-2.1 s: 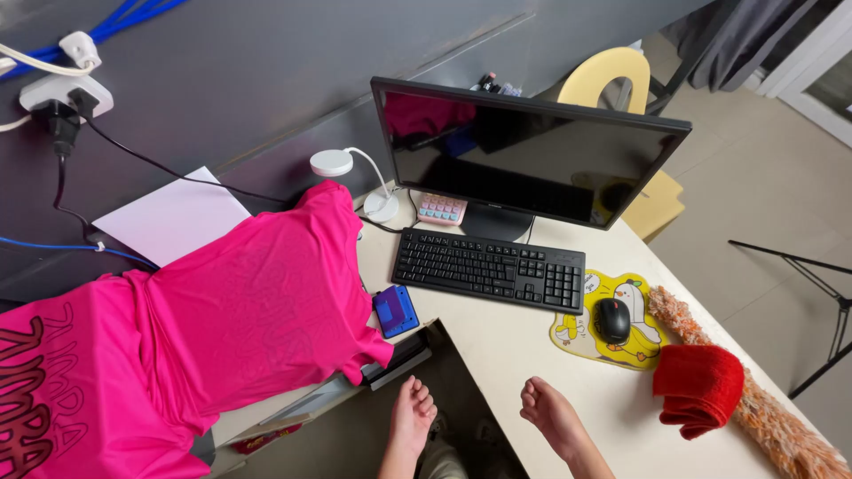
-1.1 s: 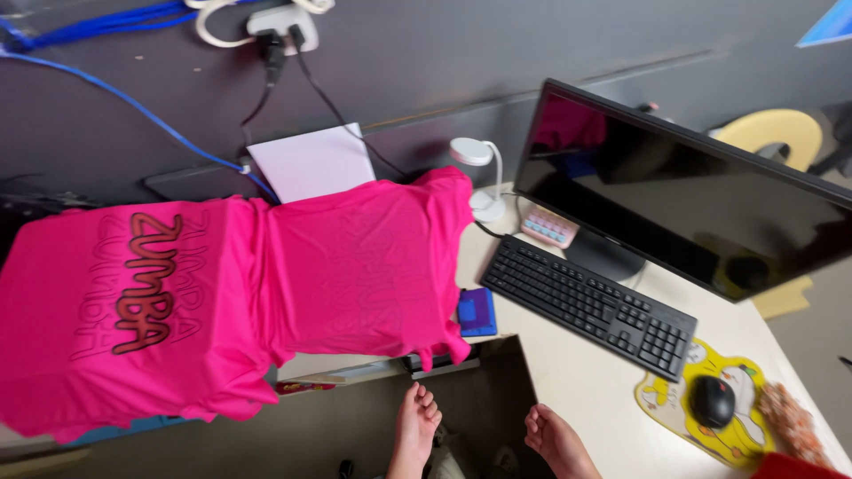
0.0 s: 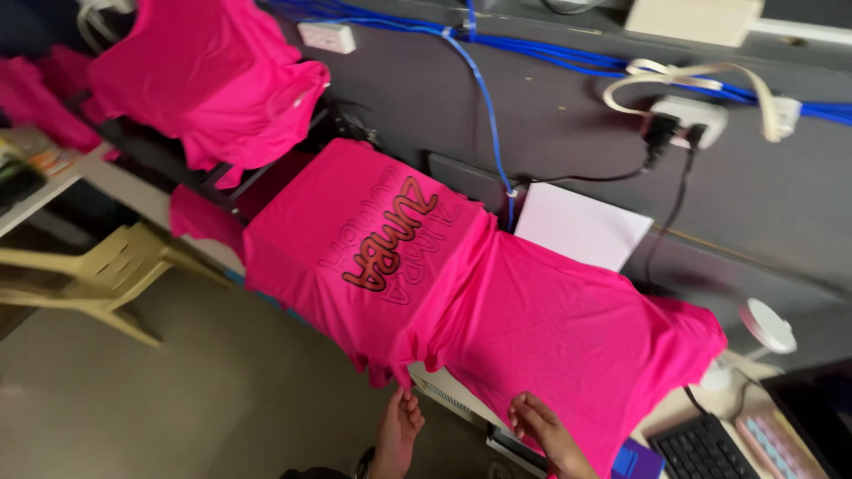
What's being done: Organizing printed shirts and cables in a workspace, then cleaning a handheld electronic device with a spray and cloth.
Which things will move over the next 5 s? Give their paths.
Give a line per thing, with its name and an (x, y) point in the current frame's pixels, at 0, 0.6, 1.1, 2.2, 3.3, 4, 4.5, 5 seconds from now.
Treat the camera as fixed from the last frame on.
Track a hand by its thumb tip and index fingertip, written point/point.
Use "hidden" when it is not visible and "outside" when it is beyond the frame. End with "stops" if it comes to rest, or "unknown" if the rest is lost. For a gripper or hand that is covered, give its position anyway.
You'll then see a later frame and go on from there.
pink Zumba print shirt: (366, 250) (366, 250) (365, 211) (345, 178) (359, 201) (414, 229) (402, 239) (449, 270)
pink shirt: (566, 346) (566, 346) (566, 346) (566, 346) (566, 346) (566, 346) (525, 255) hidden
left hand: (399, 390)/(405, 401) (361, 309)/(367, 308) (341, 248)/(339, 234) (239, 135)/(242, 133) (348, 129)/(359, 127) (429, 145)/(441, 142) (490, 226)/(501, 185) (443, 202)/(448, 188)
right hand: (518, 404)/(511, 413) (382, 294)/(375, 260) (372, 235)/(375, 227) (336, 151)/(346, 158) (356, 173)/(364, 159) (485, 246)/(511, 218) (512, 252)/(516, 244) (454, 179)/(457, 168)

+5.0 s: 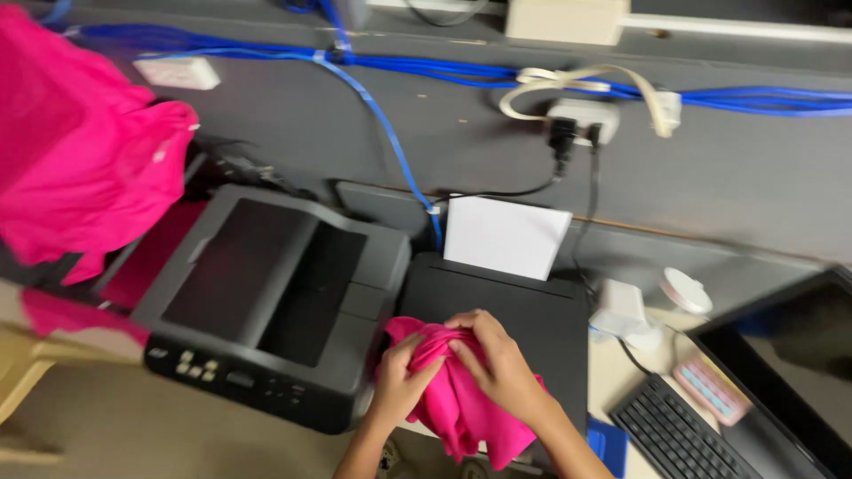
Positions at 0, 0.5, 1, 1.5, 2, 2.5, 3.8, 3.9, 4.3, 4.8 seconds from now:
pink Zumba print shirt: (453, 386) (251, 424) outside outside outside outside (15, 305) (48, 315) (78, 312) (61, 320)
pink shirt: (80, 146) (80, 146) (80, 146) (80, 146) (80, 146) (148, 154) hidden hidden hidden hidden
pink shirt: (113, 293) (113, 293) (113, 293) (113, 293) (113, 293) (113, 293) (113, 293) (113, 293) (243, 295) (199, 288)
left hand: (442, 357)/(442, 335) (263, 410)/(265, 385) (44, 430)/(37, 413) outside outside outside (60, 295)/(66, 272) (79, 307)/(85, 280) (106, 317)/(113, 295) (108, 321)/(103, 298)
right hand: (455, 344)/(454, 327) (289, 451)/(276, 393) (94, 461)/(81, 397) outside (37, 174)/(12, 132) (94, 160)/(87, 146) (48, 304)/(78, 293) (135, 286)/(153, 277) (224, 290)/(226, 274) (98, 299)/(101, 286)

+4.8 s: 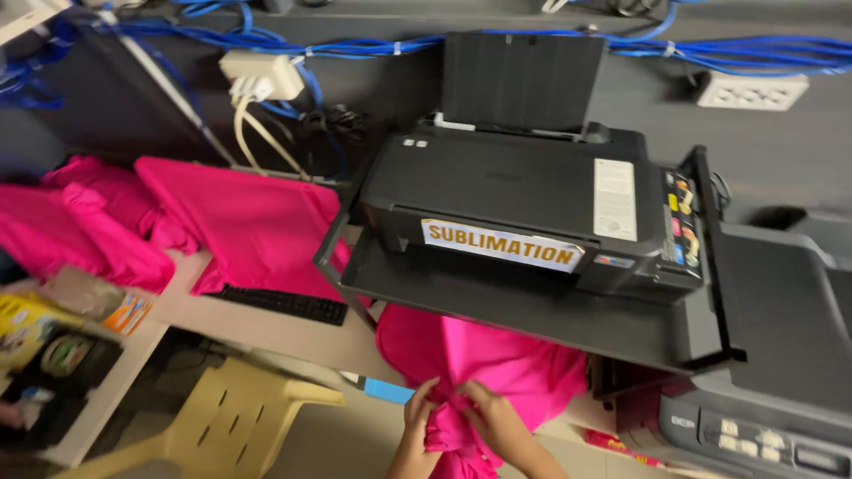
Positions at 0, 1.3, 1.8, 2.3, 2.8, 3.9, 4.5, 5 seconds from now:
pink Zumba print shirt: (459, 446) outside outside outside outside stops
pink shirt: (253, 229) (253, 229) (253, 229) (253, 229) (253, 229) (106, 292) (45, 266) (22, 363)
left hand: (458, 430)/(446, 405) outside outside outside (195, 418)/(195, 406) (105, 328)/(101, 312) (123, 341)/(94, 317) (96, 404)/(74, 385)
right hand: (466, 409)/(461, 392) outside outside outside (196, 412)/(174, 384) (132, 262)/(117, 253) (61, 335)/(58, 323) (24, 379)/(24, 368)

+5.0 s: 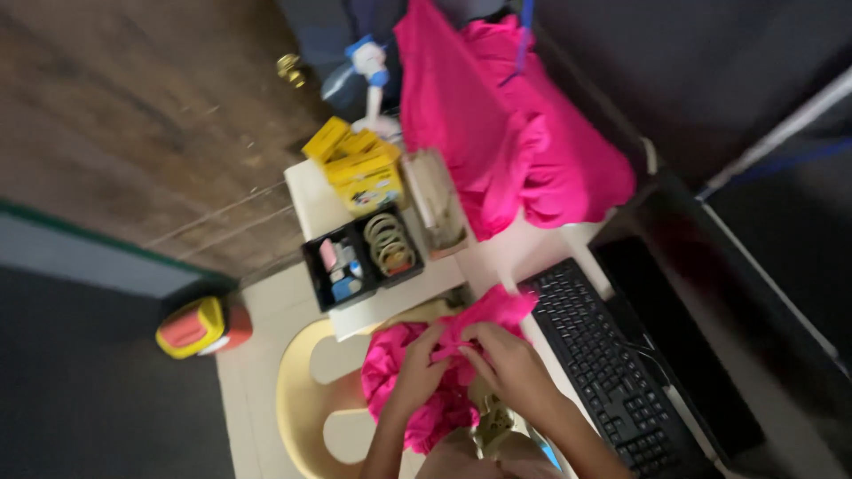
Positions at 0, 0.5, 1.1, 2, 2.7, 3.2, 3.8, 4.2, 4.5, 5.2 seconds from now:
pink shirt: (473, 333) (417, 328) (392, 370) (392, 370) (392, 370) hidden hidden hidden hidden hidden
pink shirt: (459, 120) (459, 120) (459, 120) (350, 169) (283, 182) (364, 308) (337, 366) (337, 366) hidden hidden
pink shirt: (566, 140) (566, 140) (566, 140) (566, 140) (566, 140) (566, 140) (566, 140) (566, 140) (444, 204) (368, 241)
left hand: (447, 358)/(444, 323) (414, 324)/(409, 310) (438, 303)/(438, 286) (438, 223)/(426, 181) (411, 236)/(400, 213) (396, 313)/(393, 286) (455, 329)/(451, 297) (463, 291)/(459, 265) (464, 300)/(461, 279) (461, 309)/(442, 268)
right hand: (464, 350)/(468, 335) (441, 329)/(437, 314) (448, 289)/(444, 275) (439, 207)/(433, 200) (426, 248)/(418, 191) (422, 315)/(411, 293) (447, 307)/(438, 292) (472, 253)/(478, 224) (486, 276)/(486, 249) (455, 319)/(458, 311)

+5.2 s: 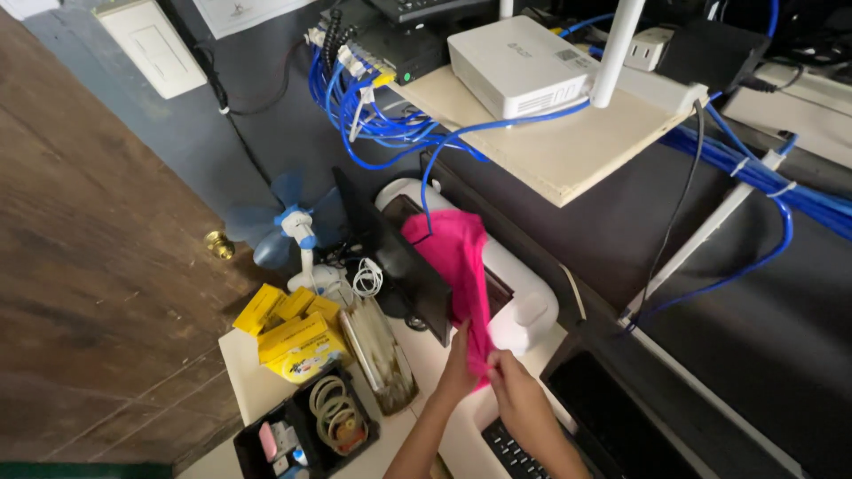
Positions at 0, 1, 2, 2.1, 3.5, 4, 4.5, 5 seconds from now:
pink shirt: (459, 273) outside outside outside hidden hidden hidden (487, 445)
left hand: (490, 361)/(467, 317) (444, 473)/(439, 449) outside outside outside outside outside outside
right hand: (493, 372)/(494, 363) outside/(504, 455) outside outside outside outside outside outside

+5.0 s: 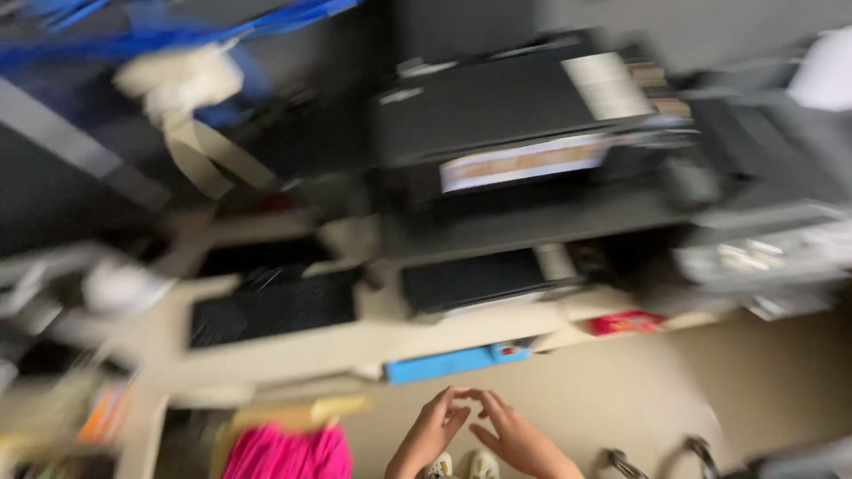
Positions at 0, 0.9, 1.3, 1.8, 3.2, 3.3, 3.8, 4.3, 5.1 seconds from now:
black organizer tray: outside outside outside outside (95, 404) (97, 406) (105, 393) (33, 387) outside
left hand: (467, 411)/(468, 393) outside outside outside (89, 452)/(88, 443) (87, 455)/(86, 446) (83, 442)/(83, 435) (29, 428)/(32, 417) outside
right hand: (469, 432)/(468, 396) outside outside outside (179, 422)/(198, 399) (182, 422)/(199, 399) (174, 410)/(191, 394) (78, 400)/(81, 365) outside

